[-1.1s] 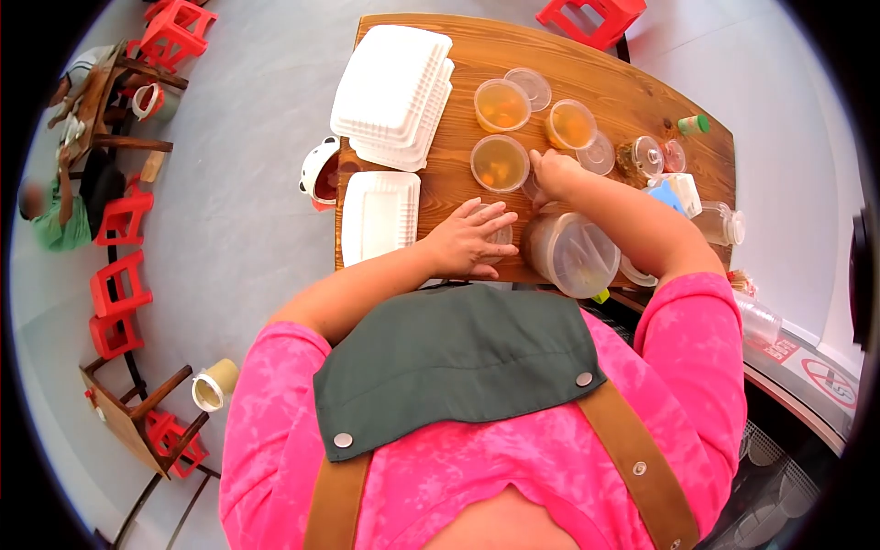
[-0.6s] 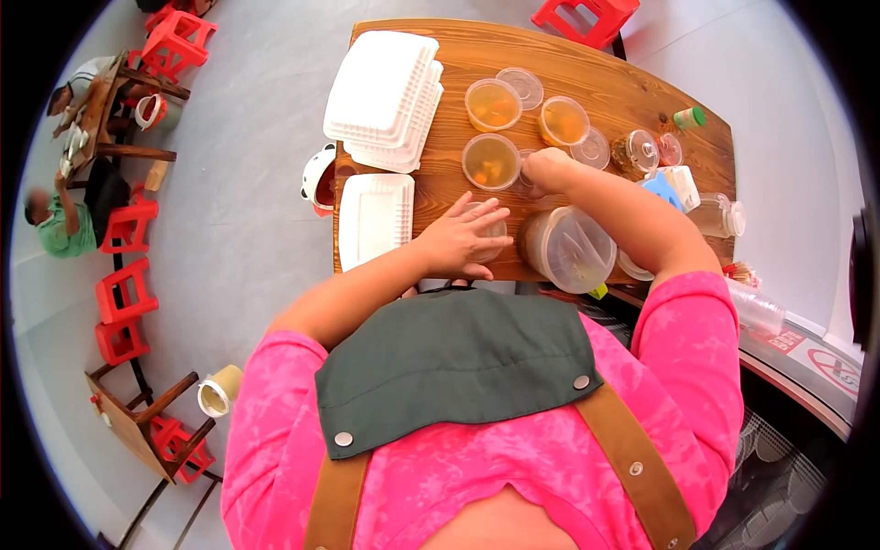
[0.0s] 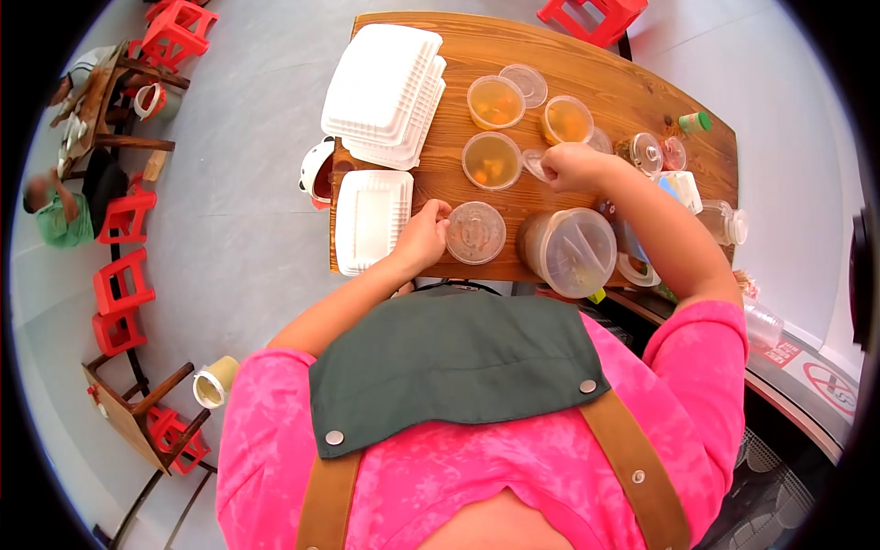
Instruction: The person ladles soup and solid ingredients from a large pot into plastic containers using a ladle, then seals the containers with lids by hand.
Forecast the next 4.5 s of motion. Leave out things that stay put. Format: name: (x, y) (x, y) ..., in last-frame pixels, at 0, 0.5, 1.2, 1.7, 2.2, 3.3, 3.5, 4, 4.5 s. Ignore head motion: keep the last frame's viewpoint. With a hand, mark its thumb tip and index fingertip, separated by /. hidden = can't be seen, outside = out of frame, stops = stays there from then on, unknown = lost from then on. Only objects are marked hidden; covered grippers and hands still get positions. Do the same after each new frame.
clear round plastic lid: (536, 165) (503, 156) (496, 163) stops
clear round plastic lid: (595, 143) (595, 143) (595, 143) (594, 147) (593, 149) (579, 125) (575, 123) (574, 113) hidden
left hand: (446, 221)/(446, 212) (480, 158)/(481, 146) (498, 156)/(504, 136) (515, 190)/(528, 168) (475, 157)/(472, 139) (557, 110)/(551, 100) (554, 119)/(547, 106) (588, 146)/(597, 127) (601, 154)/(603, 105)
right hand: (559, 181)/(559, 179) (541, 156)/(544, 154) (567, 112)/(573, 116) (585, 173)/(584, 154) (585, 168)/(582, 153) (593, 127)/(589, 129) (591, 131)/(591, 132) (597, 96)/(599, 91) (526, 88)/(522, 63)

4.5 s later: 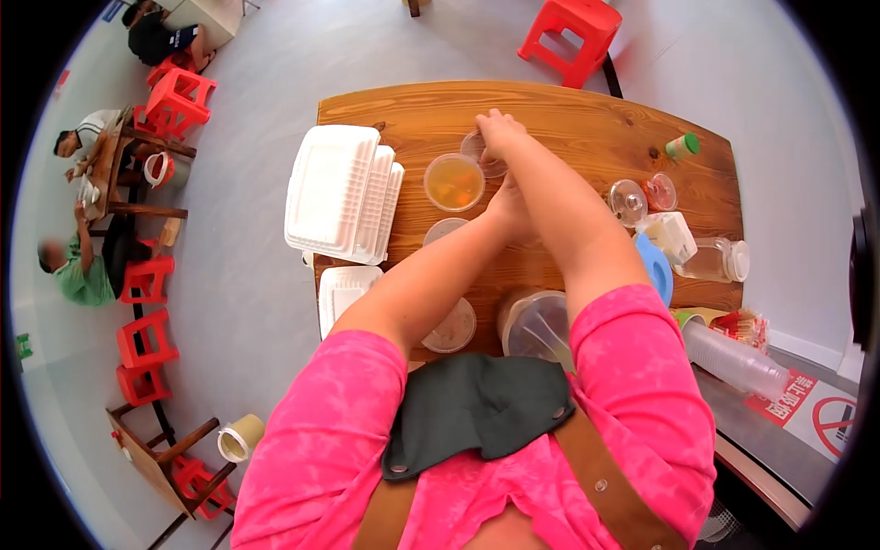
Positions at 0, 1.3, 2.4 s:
clear round plastic lid: (483, 151) (453, 180) (459, 177)
left hand: (567, 223)/(564, 166) (433, 188)/(423, 173) (487, 200)/(488, 170)
right hand: (489, 156)/(483, 128) (467, 214)/(466, 156) (497, 213)/(504, 166)

